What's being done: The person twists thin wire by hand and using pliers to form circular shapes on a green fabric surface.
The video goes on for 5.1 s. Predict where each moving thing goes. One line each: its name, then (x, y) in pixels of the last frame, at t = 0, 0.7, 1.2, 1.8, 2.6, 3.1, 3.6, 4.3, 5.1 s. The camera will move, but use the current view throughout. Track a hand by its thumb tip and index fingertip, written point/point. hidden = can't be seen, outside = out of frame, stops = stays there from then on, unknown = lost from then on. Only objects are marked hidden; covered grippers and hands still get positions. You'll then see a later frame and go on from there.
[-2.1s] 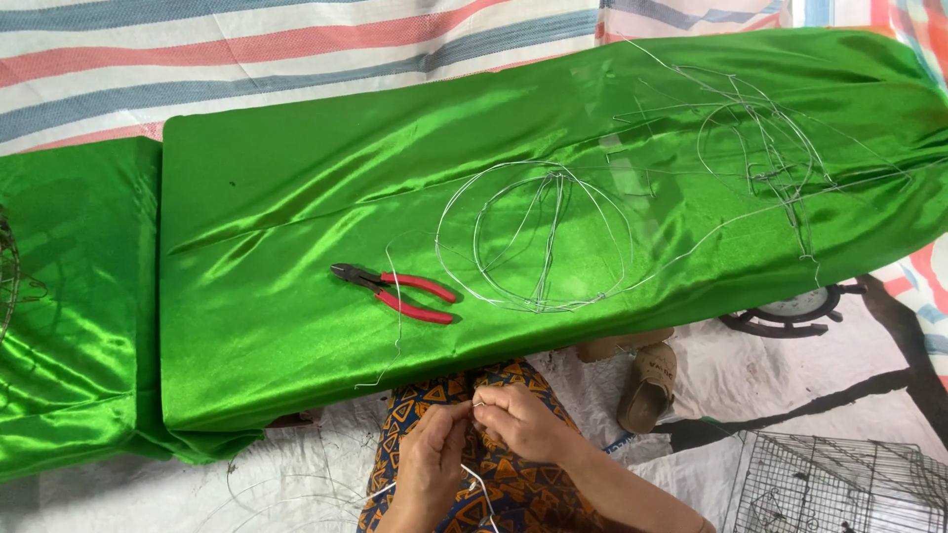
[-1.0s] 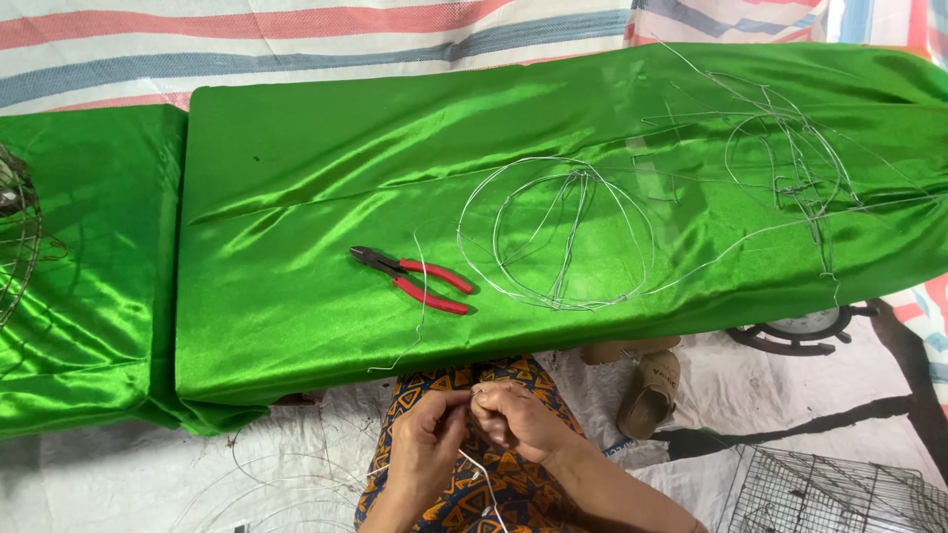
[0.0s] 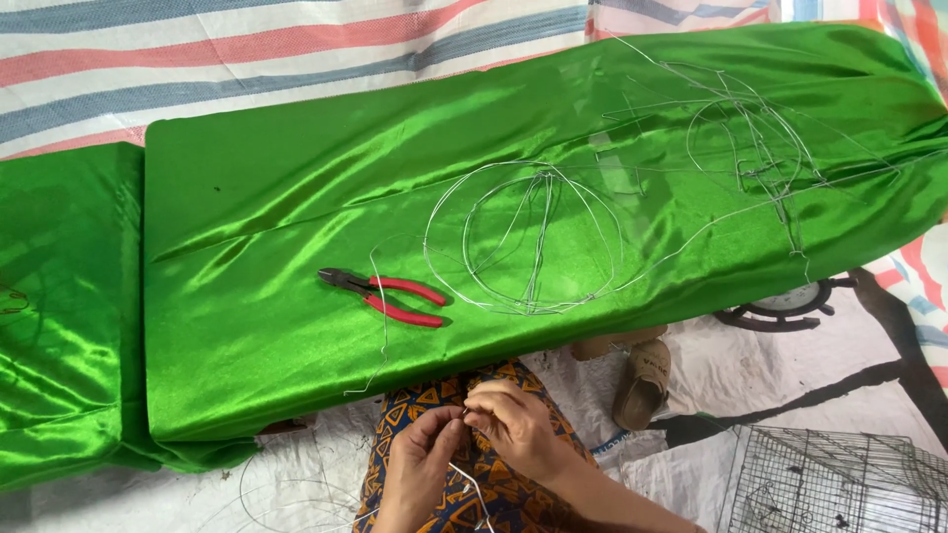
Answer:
looped silver wire frame: (526, 238) (526, 238) (526, 238) (495, 246) (427, 239) (412, 249) (416, 242) (409, 270) (403, 280)
left hand: (457, 424)/(468, 417) (469, 435)/(474, 421) (465, 409)/(464, 403) (483, 352)/(480, 351) (476, 285)/(480, 264) (493, 263)/(502, 254) (502, 259)/(505, 247) (513, 240)/(513, 245) (508, 270)/(510, 275)
right hand: (468, 418)/(467, 399) (478, 390)/(476, 419) (540, 349)/(531, 359) (582, 267)/(592, 241) (515, 308)/(525, 276) (532, 277)/(519, 266) (532, 243)/(525, 235) (517, 277)/(515, 255) (556, 215)/(550, 217)

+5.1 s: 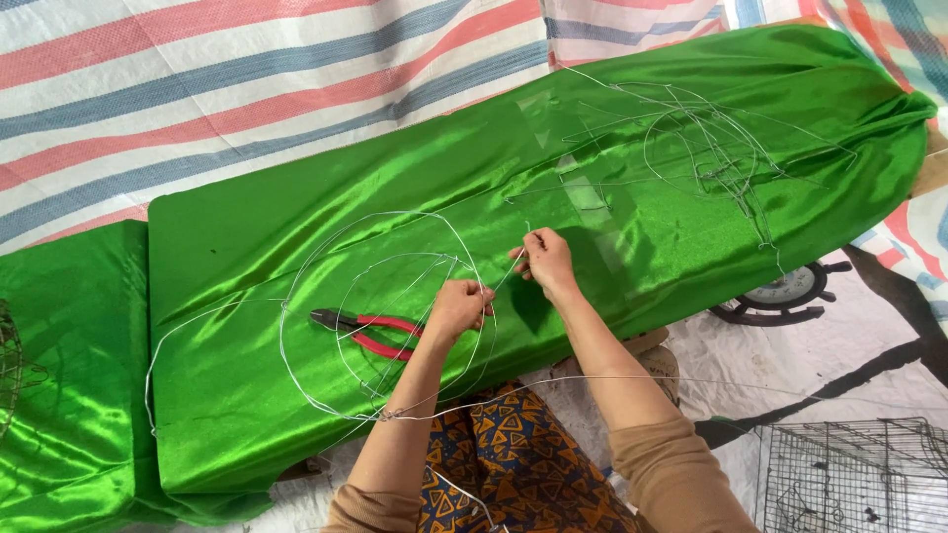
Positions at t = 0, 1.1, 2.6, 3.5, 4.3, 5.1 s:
looped silver wire frame: (388, 314) (402, 316) (410, 314) (410, 320) (414, 324) (421, 328)
left hand: (488, 293)/(492, 298) (501, 288)/(505, 293) (514, 308)/(519, 314) (516, 313)/(521, 319) (519, 312)/(522, 316) (528, 319)/(527, 315)
right hand: (528, 237)/(524, 240) (523, 235)/(522, 227) (549, 219)/(548, 214) (541, 239)/(543, 223) (541, 218)/(541, 214) (539, 232)/(538, 229)

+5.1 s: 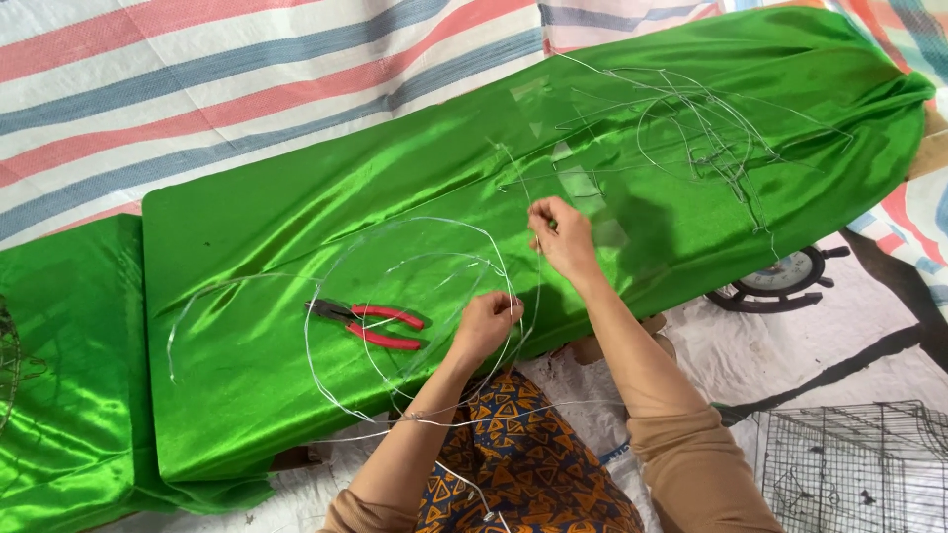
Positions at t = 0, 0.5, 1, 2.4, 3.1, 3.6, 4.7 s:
looped silver wire frame: (415, 318) (399, 308) (401, 304) (388, 310) (389, 329) (395, 324) (401, 310)
left hand: (523, 308)/(521, 304) (507, 294)/(507, 291) (508, 289)/(504, 288) (442, 464)/(418, 469) (454, 276)/(453, 245) (464, 262)/(468, 263) (454, 247)/(461, 252)
right hand: (532, 220)/(531, 217) (524, 244)/(524, 234) (500, 266)/(508, 237) (489, 270)/(484, 254) (465, 250)/(465, 233) (458, 227)/(463, 218) (503, 152)/(497, 156)

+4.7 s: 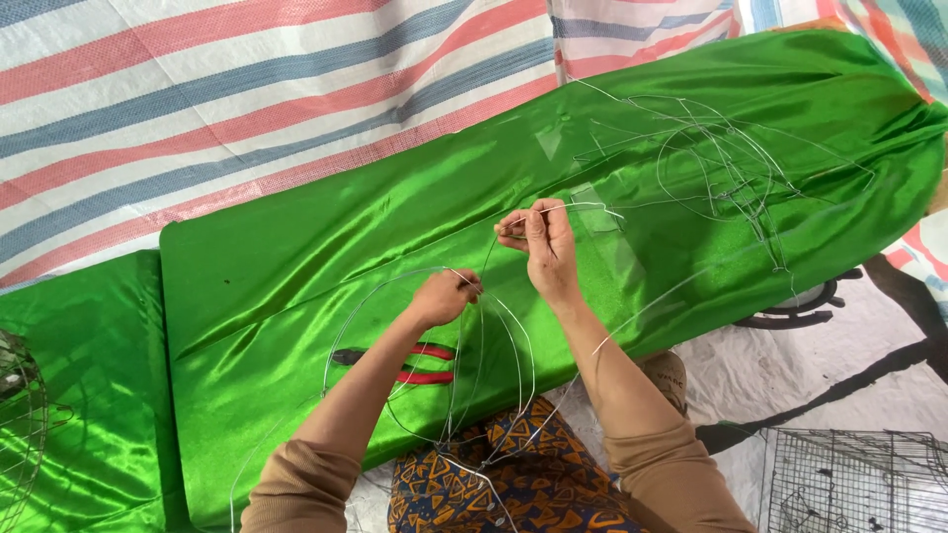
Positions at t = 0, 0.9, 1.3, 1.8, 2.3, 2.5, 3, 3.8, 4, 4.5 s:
looped silver wire frame: (430, 360) (427, 367) (429, 367) (427, 369) (438, 362) (445, 356) (449, 349) stops
left hand: (478, 289)/(484, 291) (494, 304)/(500, 296) (493, 299)/(506, 292) (493, 302)/(503, 301) (486, 282)/(489, 284) (479, 277)/(482, 277) (466, 261)/(471, 257) (478, 270)/(478, 263) (480, 270)/(480, 263) (476, 282)/(477, 271)
right hand: (535, 212)/(528, 213) (545, 191)/(542, 187) (552, 186)/(548, 182) (538, 189)/(534, 186) (559, 240)/(533, 241) (591, 247)/(563, 253) (580, 282)/(562, 288) (579, 309)/(557, 313) (572, 316)/(550, 320) (580, 316)/(558, 321)

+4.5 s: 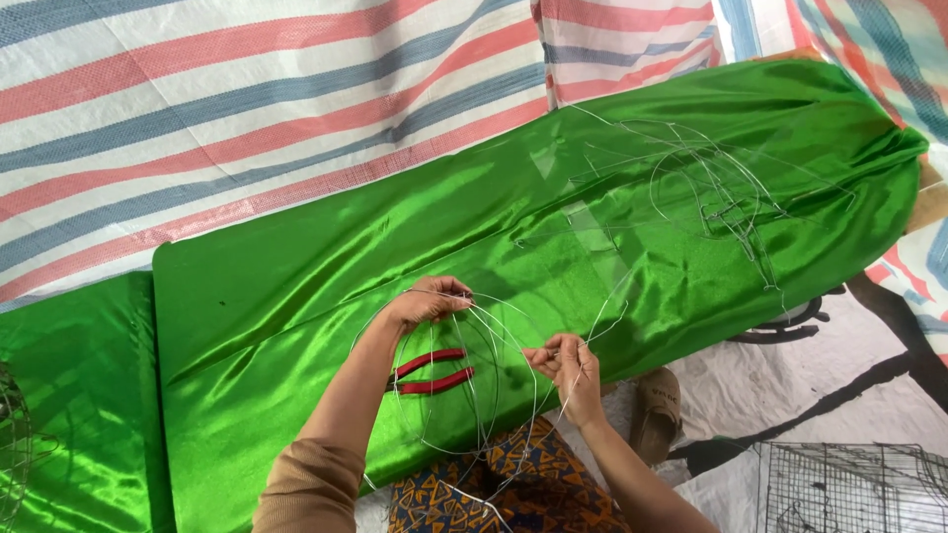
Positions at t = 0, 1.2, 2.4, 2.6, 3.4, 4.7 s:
looped silver wire frame: (450, 378) (456, 385) (390, 376) (381, 384) (373, 400) (422, 391)
left hand: (470, 306)/(471, 295) (478, 313)/(471, 305) (385, 337)/(389, 321) (485, 515)/(489, 512) (347, 474)/(379, 450) (401, 473)/(416, 464)
right hand: (574, 339)/(552, 344) (564, 357)/(544, 359) (491, 329)/(486, 334) (483, 355)/(479, 347) (458, 443)/(456, 430) (427, 441)/(430, 437)

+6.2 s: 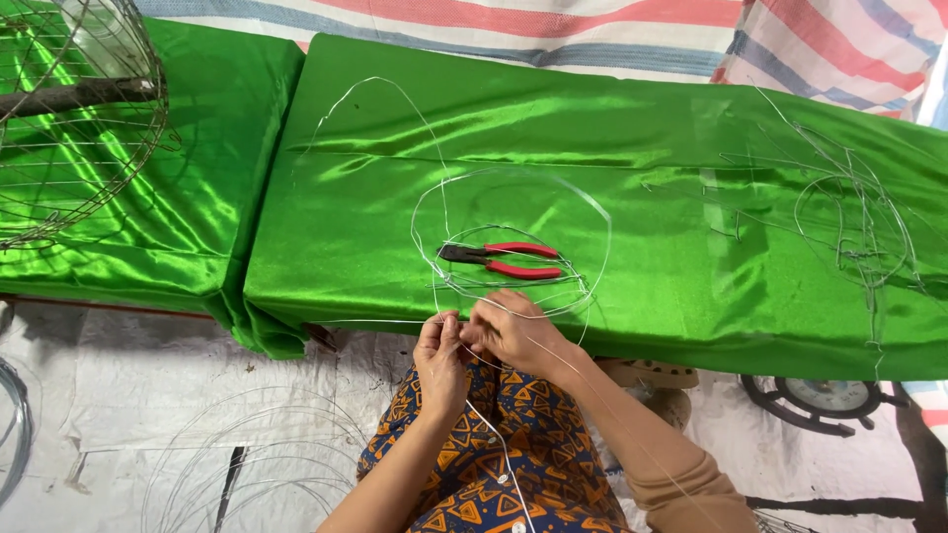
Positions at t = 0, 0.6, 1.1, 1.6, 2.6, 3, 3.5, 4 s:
looped silver wire frame: (511, 258) (524, 263) (528, 258) (526, 259) (504, 258) (500, 253) (498, 246) (492, 243)
left hand: (450, 318)/(458, 314) (463, 323)/(466, 319) (457, 319)/(462, 316) (459, 316)/(464, 313) (466, 338)/(455, 343) (456, 344)/(450, 361) (451, 332)/(449, 349) (438, 321)/(432, 321)
right hand: (461, 342)/(479, 330) (459, 303)/(485, 305) (480, 287)/(500, 293) (466, 296)/(490, 298) (499, 350)/(493, 303) (503, 346)/(522, 288) (484, 339)/(479, 301) (491, 325)/(480, 307)

